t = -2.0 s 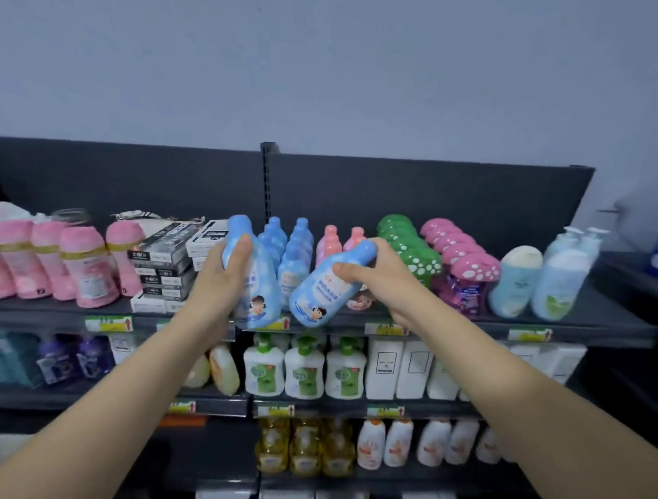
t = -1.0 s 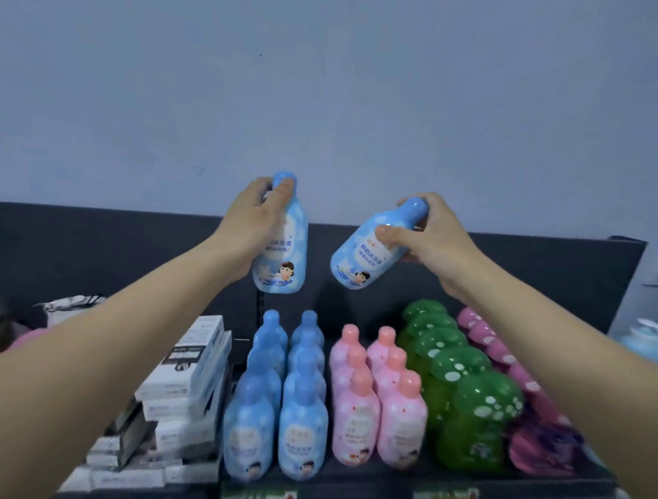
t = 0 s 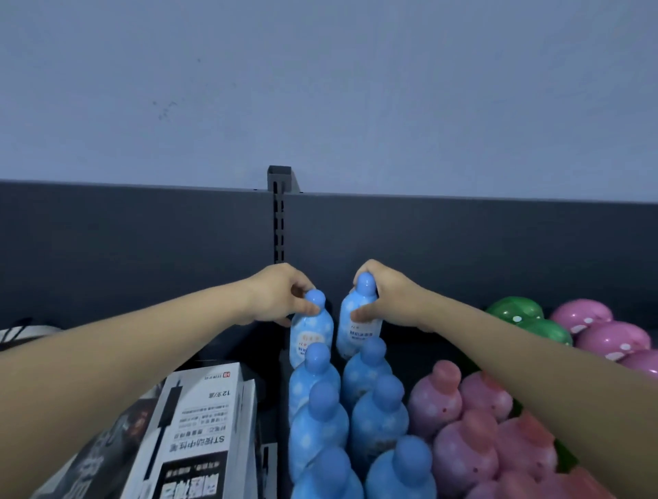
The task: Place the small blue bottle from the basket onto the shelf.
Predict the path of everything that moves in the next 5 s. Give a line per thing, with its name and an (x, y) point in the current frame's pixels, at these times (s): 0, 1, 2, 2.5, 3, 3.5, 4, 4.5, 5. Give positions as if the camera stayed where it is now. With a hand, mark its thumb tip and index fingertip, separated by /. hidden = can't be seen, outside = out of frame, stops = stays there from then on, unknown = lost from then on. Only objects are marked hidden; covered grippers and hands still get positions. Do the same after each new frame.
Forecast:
small blue bottle: (311, 329) (308, 340) (325, 348) stops
small blue bottle: (360, 317) (356, 339) (374, 341) stops
left hand: (319, 309)/(318, 304) (320, 306)/(315, 313) (402, 422)/(375, 383) unknown
right hand: (351, 315)/(357, 287) (350, 314)/(348, 320) (532, 443)/(491, 361) unknown

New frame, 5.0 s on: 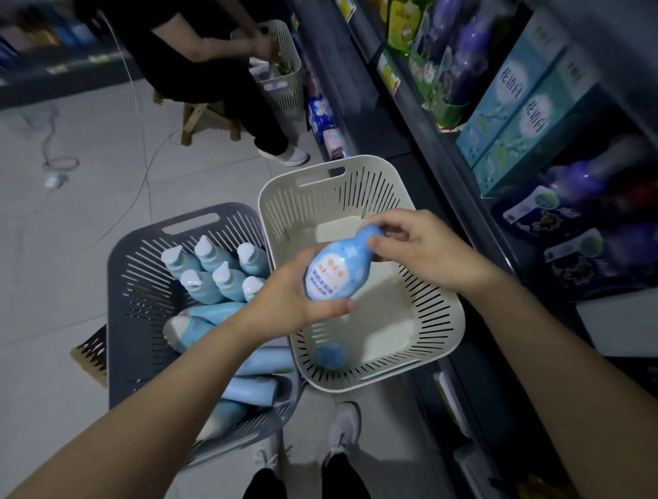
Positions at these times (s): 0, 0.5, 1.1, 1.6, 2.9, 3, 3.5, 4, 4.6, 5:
small blue bottle: (340, 268) (227, 282) (220, 278) (285, 331) hidden hidden hidden hidden hidden hidden
small blue bottle: (331, 355) (329, 354) (327, 314) (468, 442) hidden hidden hidden hidden hidden hidden
left hand: (357, 310)/(345, 250) (254, 302)/(234, 272) (243, 293)/(233, 276) (319, 371)/(313, 264) unknown
right hand: (364, 242)/(354, 237) (334, 375)/(319, 342) (337, 289)/(332, 288) (621, 448)/(585, 441) unknown

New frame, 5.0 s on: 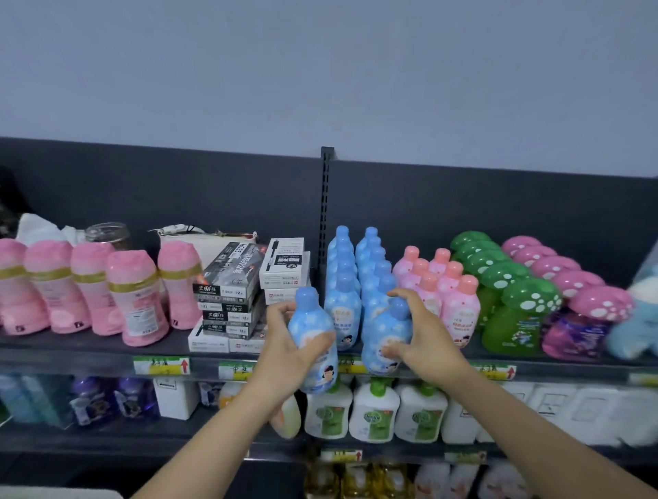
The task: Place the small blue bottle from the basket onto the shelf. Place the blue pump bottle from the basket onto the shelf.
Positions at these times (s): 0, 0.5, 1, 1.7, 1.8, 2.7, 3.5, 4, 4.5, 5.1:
small blue bottle: (314, 342) (344, 315) (347, 314) (349, 305) (350, 304) (349, 312) (350, 313) (349, 315) (349, 315) hidden
small blue bottle: (388, 335) (391, 329) (394, 322) (391, 313) (390, 312) (384, 314) (389, 314) (389, 317) (389, 317) hidden
left hand: (330, 331)/(302, 306) (356, 321)/(343, 283) (357, 310)/(347, 277) (359, 302)/(349, 272) (360, 302)/(349, 271) (363, 312)/(354, 274) (357, 288)/(354, 263) (341, 334)/(330, 315) outside outside
right hand: (383, 346)/(385, 292) (386, 338)/(389, 287) (389, 329)/(389, 278) (388, 319)/(384, 268) (387, 317)/(385, 267) (375, 308)/(384, 258) (387, 279)/(384, 277) (393, 311)/(386, 291) (231, 472)/(210, 446) outside

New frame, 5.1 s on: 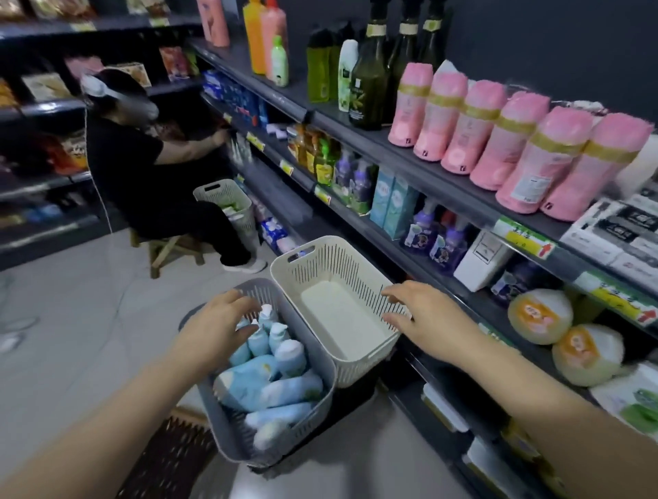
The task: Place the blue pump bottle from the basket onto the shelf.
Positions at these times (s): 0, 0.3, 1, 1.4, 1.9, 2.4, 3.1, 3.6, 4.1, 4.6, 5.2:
light blue pump bottle: (279, 337) (279, 337) (279, 337) (271, 339) (243, 314) (178, 339) (180, 338) (246, 301) (419, 304) outside hidden
light blue pump bottle: (258, 341) (258, 341) (258, 341) (258, 341) (255, 339) (253, 337) (252, 328) (296, 285) (490, 294) hidden hidden
left hand: (255, 329)/(257, 311) (208, 343)/(209, 329) (196, 353)/(196, 340) (198, 359)/(201, 344) (252, 331)/(230, 300) (191, 324)/(168, 317) (188, 322)/(185, 325) (255, 282)/(264, 292) (426, 279)/(443, 298) unknown
right hand: (381, 311)/(376, 286) (310, 302)/(308, 283) (266, 329)/(268, 317) (274, 330)/(274, 332) (243, 296)/(235, 289) (249, 331)/(245, 310) (250, 317)/(247, 309) (304, 249)/(305, 240) (480, 272)/(544, 216) unknown

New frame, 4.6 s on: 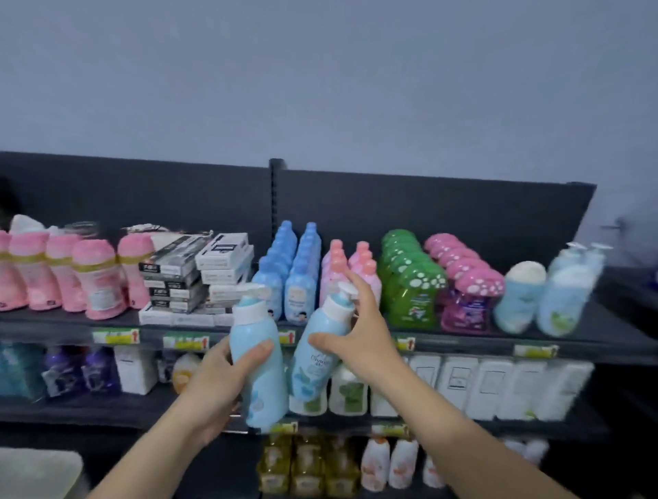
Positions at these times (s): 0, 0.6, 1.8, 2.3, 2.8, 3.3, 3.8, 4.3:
light blue pump bottle: (258, 360) (504, 286) (613, 228) (630, 247) (604, 281) (583, 284) stops
light blue pump bottle: (322, 344) (562, 328) (626, 293) (617, 282) (604, 287) (603, 288) (605, 288) (651, 279)
left hand: (276, 353)/(272, 339) (538, 275)/(499, 249) (627, 211)/(601, 201) (640, 237)/(618, 223) (609, 280)/(592, 262) (591, 306)/(571, 273) (595, 313)/(555, 282) outside/(655, 332)
right hand: (307, 336)/(340, 264) (549, 318)/(608, 262) (617, 289)/(639, 253) (602, 286)/(633, 243) (608, 297)/(608, 275) (606, 299)/(606, 275) (607, 301)/(613, 277) (653, 284)/(655, 272)

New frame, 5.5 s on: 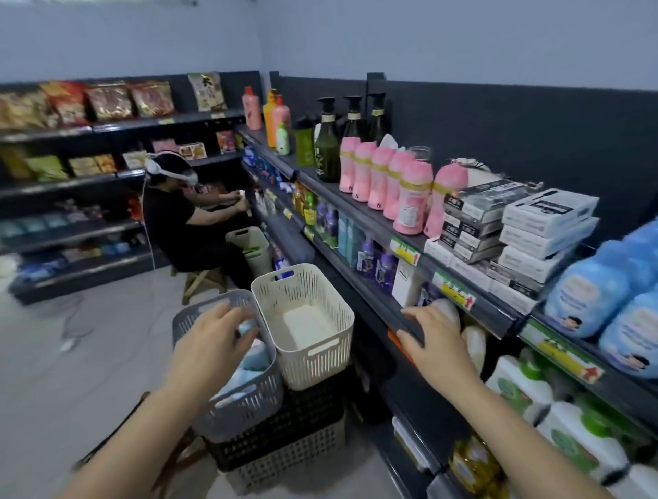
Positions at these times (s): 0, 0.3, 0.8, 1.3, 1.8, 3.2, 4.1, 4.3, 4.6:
light blue pump bottle: hidden hidden (215, 343) (215, 343) (211, 344) (148, 320) (164, 305) (173, 289) (189, 277)
light blue pump bottle: hidden (225, 331) (225, 331) (225, 331) (225, 331) (225, 332) (220, 304) (221, 288) (233, 276)
left hand: (256, 328)/(254, 315) (231, 320)/(225, 316) (179, 328)/(176, 323) (159, 318)/(157, 315) (165, 327)/(164, 325) (158, 315)/(144, 309) (170, 293)/(170, 304) (176, 279)/(182, 286) (188, 271)/(200, 276)
right hand: (399, 328)/(400, 308) (342, 299)/(341, 286) (262, 305)/(261, 295) (211, 309)/(217, 304) (208, 335)/(213, 331) (215, 327)/(226, 314) (221, 273)/(226, 281) (220, 245)/(230, 264) (237, 233)/(237, 247)

